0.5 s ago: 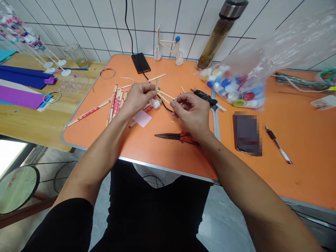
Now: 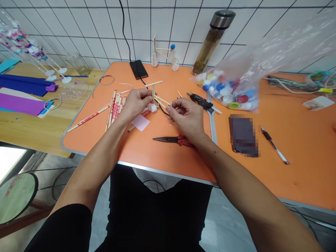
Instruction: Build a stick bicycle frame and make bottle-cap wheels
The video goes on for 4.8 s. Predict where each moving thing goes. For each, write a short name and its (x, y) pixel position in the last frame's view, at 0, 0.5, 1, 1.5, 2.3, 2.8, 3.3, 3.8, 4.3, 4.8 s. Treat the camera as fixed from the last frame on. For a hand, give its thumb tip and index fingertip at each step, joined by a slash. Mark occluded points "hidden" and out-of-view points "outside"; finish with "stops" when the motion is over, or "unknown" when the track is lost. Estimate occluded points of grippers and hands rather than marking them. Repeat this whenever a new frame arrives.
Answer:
V-shaped wooden stick frame piece: (164, 103) (164, 102) (166, 99) (173, 93) (176, 93) (170, 97) (166, 101) stops
right hand: (166, 107)/(169, 111) (167, 107)/(169, 110) (170, 104)/(173, 108) (175, 94)/(181, 102) (177, 93)/(183, 101) (172, 100)/(177, 104) (168, 104)/(172, 108) stops

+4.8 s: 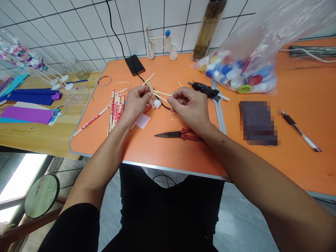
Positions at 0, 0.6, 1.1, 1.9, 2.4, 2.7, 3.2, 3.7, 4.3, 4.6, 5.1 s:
right hand: (166, 97)/(170, 102) (166, 98)/(171, 102) (167, 96)/(174, 100) (171, 90)/(173, 97) (170, 89)/(173, 98) (171, 89)/(172, 97) (171, 89)/(173, 97) (171, 88)/(173, 98) (167, 93)/(170, 100) (166, 94)/(169, 100) (163, 98)/(166, 102)

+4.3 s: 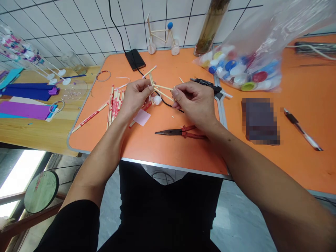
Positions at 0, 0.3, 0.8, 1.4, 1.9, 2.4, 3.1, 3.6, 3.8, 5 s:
T-handled stick fork with white cap wheel: (153, 87) (153, 87) (152, 87) (153, 88) (153, 86) (156, 78) (163, 73) stops
V-shaped wooden stick frame piece: (165, 92) (164, 92) (163, 93) (159, 97) (161, 93) (169, 82) (175, 77) stops
left hand: (157, 87)/(153, 92) (155, 88)/(154, 92) (156, 87)/(154, 90) (154, 89)/(155, 90) (151, 87)/(155, 86) (156, 79)/(156, 83) (163, 76)/(164, 77) stops
right hand: (169, 88)/(171, 96) (167, 89)/(170, 97) (165, 93)/(168, 98) (160, 100)/(164, 105) (165, 97)/(164, 101) (176, 84)/(174, 90) (181, 79)/(181, 84) (182, 81)/(181, 86) (181, 81)/(180, 85) (182, 75)/(180, 83)

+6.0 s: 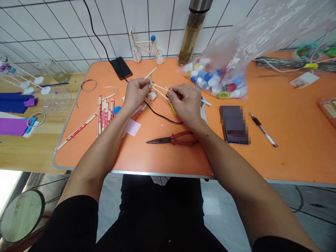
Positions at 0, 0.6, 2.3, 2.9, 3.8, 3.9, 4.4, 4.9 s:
T-handled stick fork with white cap wheel: (151, 85) (152, 84) (152, 85) (152, 85) (147, 105) (147, 114) (146, 129) (147, 127)
V-shaped wooden stick frame piece: (161, 90) (161, 90) (161, 90) (161, 90) (168, 88) (166, 90) (167, 102) (164, 113)
left hand: (149, 88)/(152, 89) (150, 87)/(152, 90) (151, 89)/(153, 87) (150, 90)/(153, 88) (148, 105)/(147, 105) (147, 113)/(145, 113) (148, 129)/(147, 130) (145, 125)/(146, 125)
right hand: (170, 91)/(167, 95) (169, 90)/(167, 95) (168, 90)/(166, 96) (168, 90)/(167, 95) (177, 84)/(177, 94) (175, 86)/(176, 95) (166, 96)/(169, 96) (155, 105)/(164, 106)

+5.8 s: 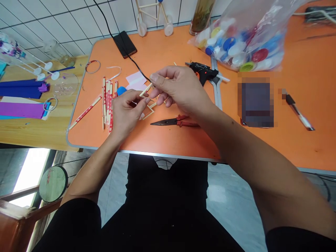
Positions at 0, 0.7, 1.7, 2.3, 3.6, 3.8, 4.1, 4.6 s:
right hand: (145, 72)/(154, 84) (153, 98)/(150, 99) (153, 98)/(149, 99) (153, 98)/(153, 102) (161, 92)/(160, 94) (159, 94)/(157, 96) (156, 99)/(154, 101) unknown

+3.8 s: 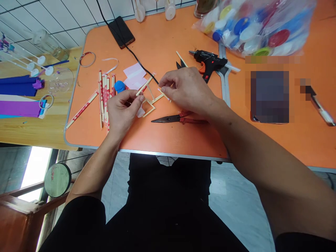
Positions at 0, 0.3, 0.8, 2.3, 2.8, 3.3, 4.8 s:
black hot glue gun: (211, 62) (211, 62) (211, 62) (211, 62) (209, 58) (211, 44) (199, 83)
right hand: (159, 88)/(158, 90) (157, 94)/(154, 96) unknown

